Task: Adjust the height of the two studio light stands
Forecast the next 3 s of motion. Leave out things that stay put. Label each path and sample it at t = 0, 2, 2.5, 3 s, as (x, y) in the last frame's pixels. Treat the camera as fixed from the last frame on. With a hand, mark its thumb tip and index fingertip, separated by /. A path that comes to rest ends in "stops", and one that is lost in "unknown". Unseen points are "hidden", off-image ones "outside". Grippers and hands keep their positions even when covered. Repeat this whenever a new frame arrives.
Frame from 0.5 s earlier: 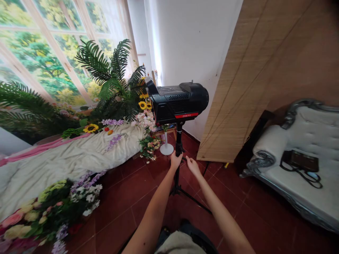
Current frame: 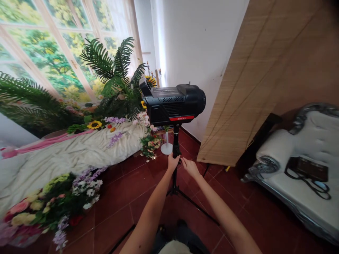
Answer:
right hand: (181, 160)/(180, 160) outside outside outside

